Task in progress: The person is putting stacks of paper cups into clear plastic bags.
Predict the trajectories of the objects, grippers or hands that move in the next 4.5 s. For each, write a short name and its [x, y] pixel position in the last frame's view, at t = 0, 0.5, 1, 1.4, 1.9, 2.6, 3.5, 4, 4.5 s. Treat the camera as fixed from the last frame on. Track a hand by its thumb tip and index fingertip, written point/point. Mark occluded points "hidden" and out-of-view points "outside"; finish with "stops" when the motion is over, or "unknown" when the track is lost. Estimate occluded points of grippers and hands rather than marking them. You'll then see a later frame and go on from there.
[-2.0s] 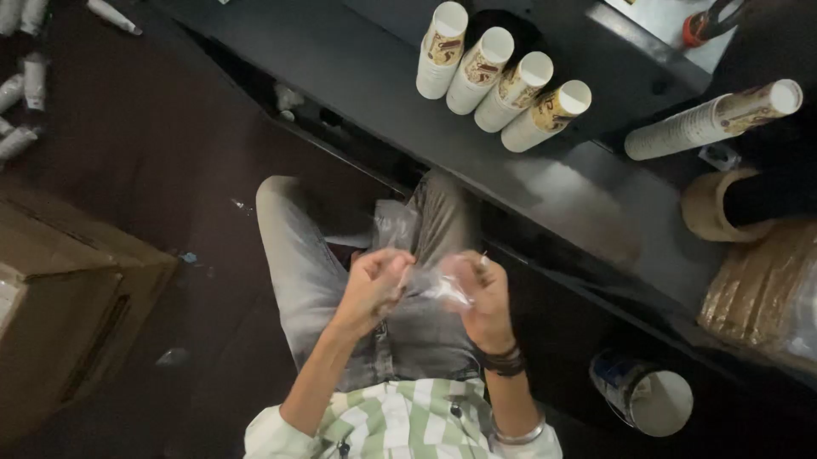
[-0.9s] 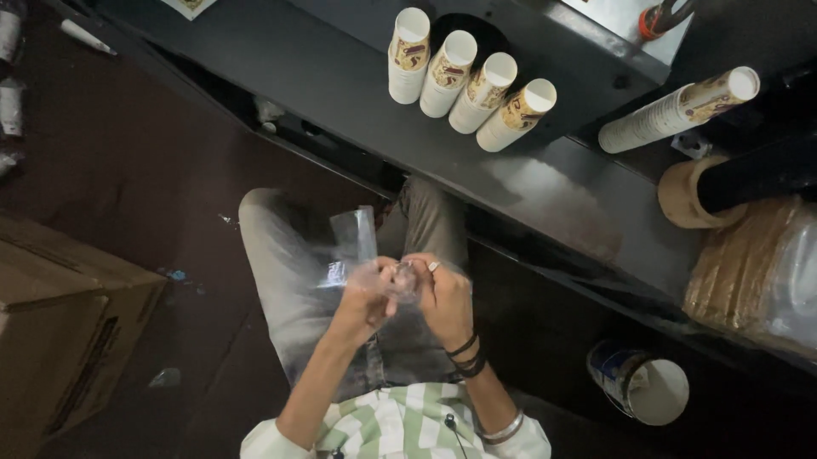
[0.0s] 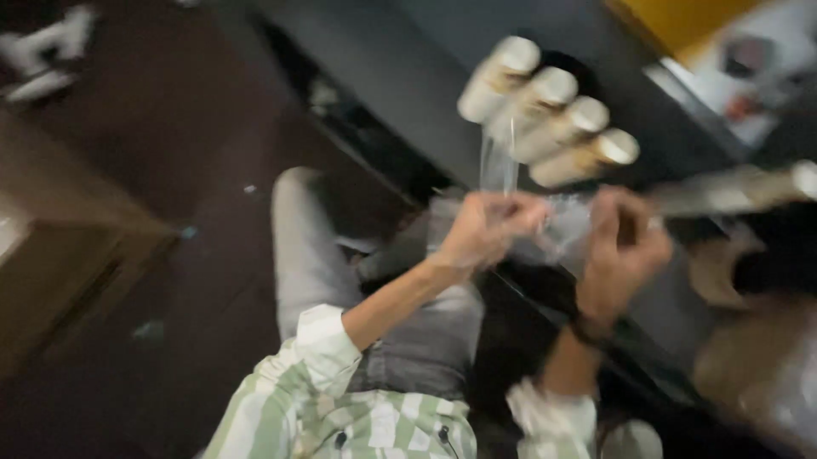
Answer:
short stack of paper cups: [583, 158] [490, 269] [403, 342] [411, 350] hidden hidden hidden hidden hidden
short stack of paper cups: [559, 130] [559, 130] [559, 130] [559, 130] [559, 130] [559, 130] [559, 130] [559, 130] [520, 174]
clear plastic bag: [551, 229] [476, 284] [403, 335] [407, 344] hidden hidden hidden hidden hidden
clear plastic bag: [498, 159] [453, 215] [413, 266] [403, 283] [226, 239] [443, 286] [418, 327] [496, 246] [516, 178]
left hand: [537, 214]/[547, 215] [474, 238]/[479, 243] [413, 304]/[423, 302] [419, 311]/[426, 294] [271, 262]/[263, 252] [433, 278]/[434, 277] [425, 300]/[423, 308] [475, 236]/[483, 243] [476, 193]/[485, 197]
right hand: [607, 198]/[602, 202] [518, 229]/[526, 230] [450, 281]/[436, 294] [428, 291]/[421, 276] [437, 265]/[431, 252] [459, 273]/[456, 255] [443, 295]/[438, 314] [535, 229]/[532, 227] [530, 184]/[542, 174]

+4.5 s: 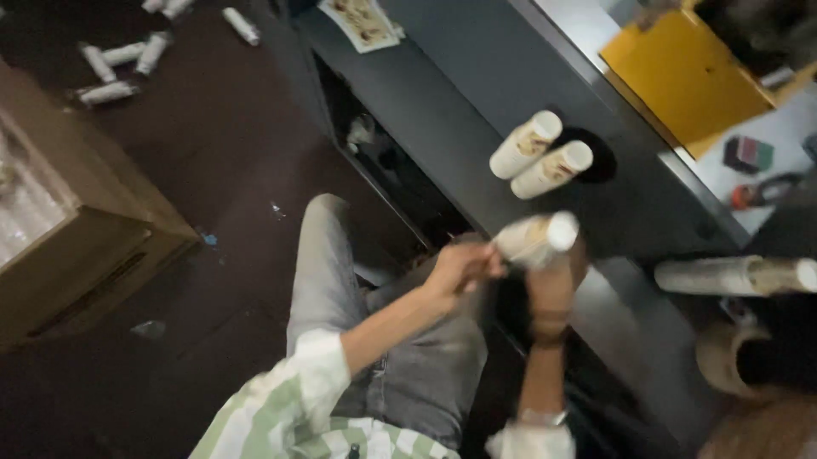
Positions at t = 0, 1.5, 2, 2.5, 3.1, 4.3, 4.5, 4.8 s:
long stack of paper cups: hidden hidden hidden hidden [379, 324] [651, 247] [658, 223] [657, 221]
right hand: [541, 250]/[554, 243] outside unknown

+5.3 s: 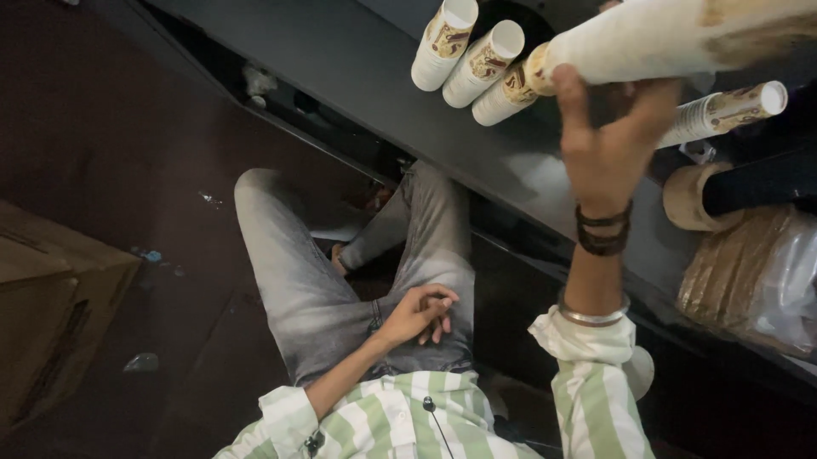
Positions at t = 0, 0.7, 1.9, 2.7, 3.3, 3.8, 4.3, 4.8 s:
long stack of paper cups: [664, 45] [562, 108] [545, 105] stops
tall stack of paper cups: [715, 115] [715, 115] [715, 115] [604, 121] [745, 137] [639, 165] [685, 161] [685, 161]
short stack of paper cups: hidden hidden hidden hidden [579, 137] [579, 137] [575, 141] [610, 181]
right hand: [562, 82]/[619, 46] [534, 125]/[587, 94] [734, 137]/outside [579, 140]/[626, 116] [665, 167]/[775, 148] [609, 170]/[669, 166] [552, 150]/[580, 148] [584, 191]/[644, 189]

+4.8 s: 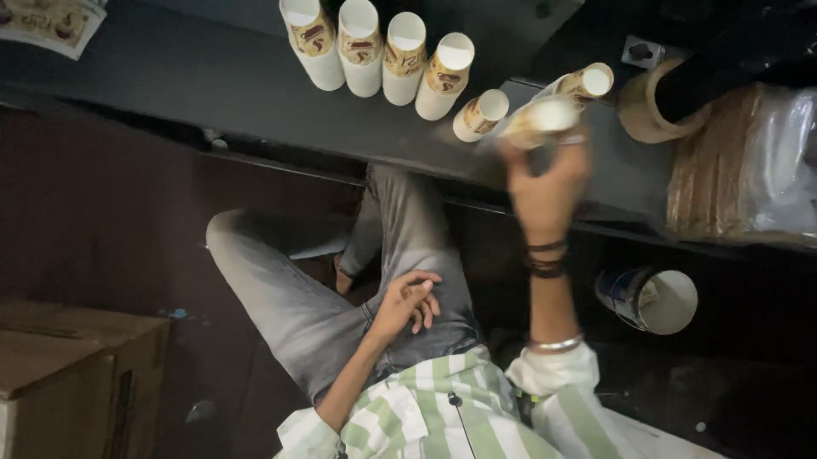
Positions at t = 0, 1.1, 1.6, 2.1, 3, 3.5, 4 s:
short stack of paper cups: [536, 122] [505, 70] stops
left hand: [429, 283]/[439, 281] [431, 279]/[441, 278] [437, 273]/[447, 270] stops
right hand: [515, 141]/[574, 118] [480, 130]/[520, 93] unknown

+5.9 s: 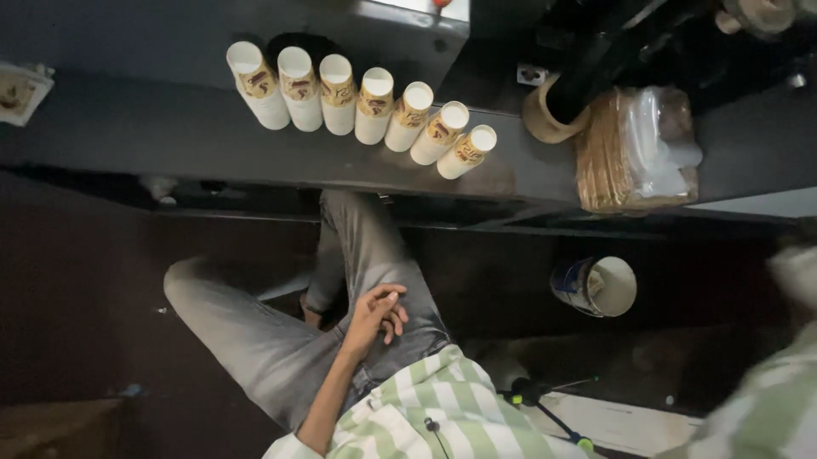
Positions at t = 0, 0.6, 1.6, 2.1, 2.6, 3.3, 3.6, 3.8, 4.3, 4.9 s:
small stack of a few paper cups: hidden hidden [491, 123] [485, 86] stops
bunch of clear plastic bags: hidden hidden hidden [657, 128] [659, 138] [586, 203] [334, 270] [303, 280] [300, 307] [306, 285]
left hand: [394, 294]/[404, 291] [389, 300]/[400, 297] [390, 300]/[401, 297] [388, 294]/[399, 294] [390, 295]/[402, 295] [414, 315]/[414, 295] [369, 288]/[348, 268] [310, 287]/[303, 276] [286, 300]/[272, 280] [311, 294]/[316, 295]

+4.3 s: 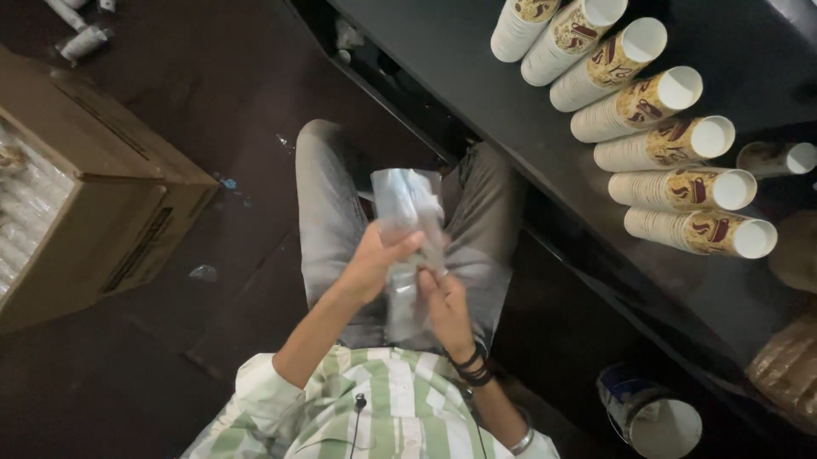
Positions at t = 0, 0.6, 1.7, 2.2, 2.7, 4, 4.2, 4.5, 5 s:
tall stack of paper cups: [700, 232] [700, 232] [700, 232] [700, 232] [700, 232] [700, 232] [700, 232] [700, 232] [506, 270]
bunch of clear plastic bags: [408, 236] [430, 224] [422, 263] [395, 307] [444, 270] [446, 313] [508, 267] [635, 293] [513, 220]
clear plastic bag: hidden hidden hidden hidden hidden hidden [499, 330] [673, 249] [493, 276]
left hand: [408, 225]/[407, 198] [429, 236]/[430, 238] [432, 271]/[435, 208] [418, 297]/[419, 294] [443, 289]/[442, 273] [462, 309]/[462, 311] [528, 306]/[512, 311] [712, 248]/[714, 245] [541, 236]/[543, 245]
right hand: [424, 279]/[415, 286] [519, 258]/[497, 281] [447, 244]/[444, 214] [448, 260]/[441, 248] [521, 243]/[518, 239] [456, 316]/[450, 310] [542, 330]/[539, 328] [796, 239]/[804, 219] [570, 257]/[566, 253]

